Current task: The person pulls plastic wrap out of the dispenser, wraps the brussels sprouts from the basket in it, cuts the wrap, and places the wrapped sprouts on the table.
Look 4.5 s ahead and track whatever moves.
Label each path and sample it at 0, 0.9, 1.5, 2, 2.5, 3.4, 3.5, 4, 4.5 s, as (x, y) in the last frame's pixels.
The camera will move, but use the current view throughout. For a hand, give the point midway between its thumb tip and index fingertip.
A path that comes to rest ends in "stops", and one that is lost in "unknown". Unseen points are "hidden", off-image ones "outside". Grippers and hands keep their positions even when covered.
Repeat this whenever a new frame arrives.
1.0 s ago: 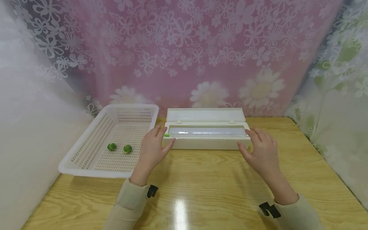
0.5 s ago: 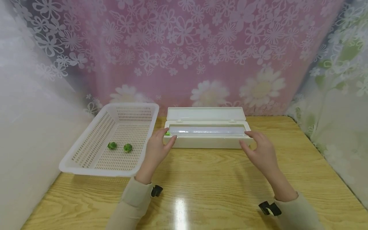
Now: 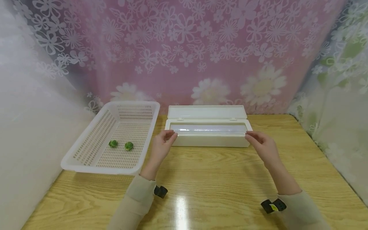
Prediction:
left hand: (180, 133) (178, 135) (181, 134) (181, 134) (182, 132) (182, 130) (181, 129) (180, 126) (180, 123)
right hand: (249, 134) (244, 137) (244, 136) (244, 134) (245, 130) (245, 127) (245, 126) (247, 123) (248, 119)

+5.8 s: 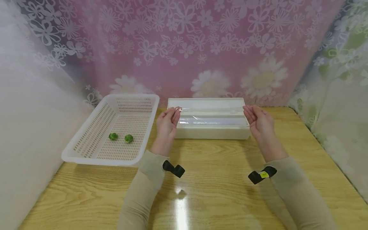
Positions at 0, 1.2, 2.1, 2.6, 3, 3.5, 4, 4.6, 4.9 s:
clear plastic wrap sheet: (211, 116) (211, 111) (212, 126) (213, 135) (212, 141) (210, 144) stops
left hand: (178, 108) (176, 101) (176, 132) (179, 151) (176, 157) (174, 159) (172, 162) (173, 161) (174, 163)
right hand: (255, 104) (264, 97) (268, 119) (267, 136) (264, 148) (259, 160) (258, 163) stops

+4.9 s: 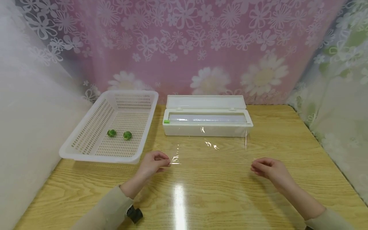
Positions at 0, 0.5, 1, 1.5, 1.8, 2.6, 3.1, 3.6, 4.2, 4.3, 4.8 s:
right hand: (255, 163) (252, 167) (249, 169) (249, 169) (249, 169) (254, 130) (249, 120) (249, 121) (251, 121) (253, 123) (247, 146)

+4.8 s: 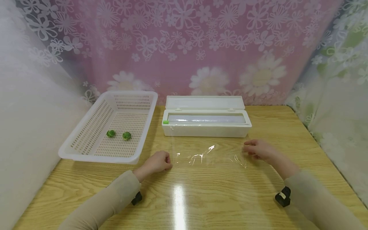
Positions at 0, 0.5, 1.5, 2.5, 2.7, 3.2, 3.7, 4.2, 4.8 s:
left hand: (174, 165) (174, 166) (174, 165) (172, 167) (173, 163) (153, 139) (136, 128) (133, 127) (134, 132)
right hand: (246, 146) (244, 161) (253, 157) (244, 164) stops

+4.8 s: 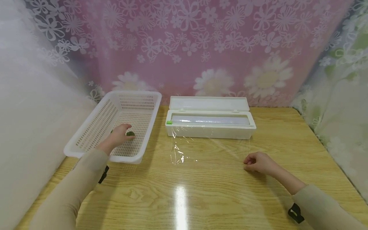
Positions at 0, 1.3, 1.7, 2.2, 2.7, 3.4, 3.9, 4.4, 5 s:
green brussels sprout: (131, 135) (133, 138) (134, 139) (134, 140) (132, 131) (147, 118) (181, 122) (202, 138) (205, 155)
left hand: (137, 132) (137, 138) (137, 138) (139, 140) (136, 131) (150, 118) (185, 123) (206, 139) (210, 155)

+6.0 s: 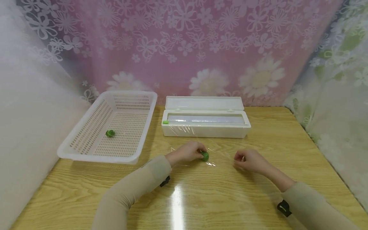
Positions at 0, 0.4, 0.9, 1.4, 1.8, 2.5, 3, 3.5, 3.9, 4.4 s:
clear plastic wrap sheet: (207, 146) (207, 146) (207, 145) (207, 144) (207, 143) (206, 140) stops
left hand: (209, 155) (209, 155) (210, 155) (209, 154) (210, 158) (210, 157) (211, 153) (210, 150) (208, 148) (190, 152)
right hand: (238, 162) (231, 167) (229, 164) (228, 158) (227, 154) (226, 152) (227, 151) (216, 151) (209, 150) (211, 150)

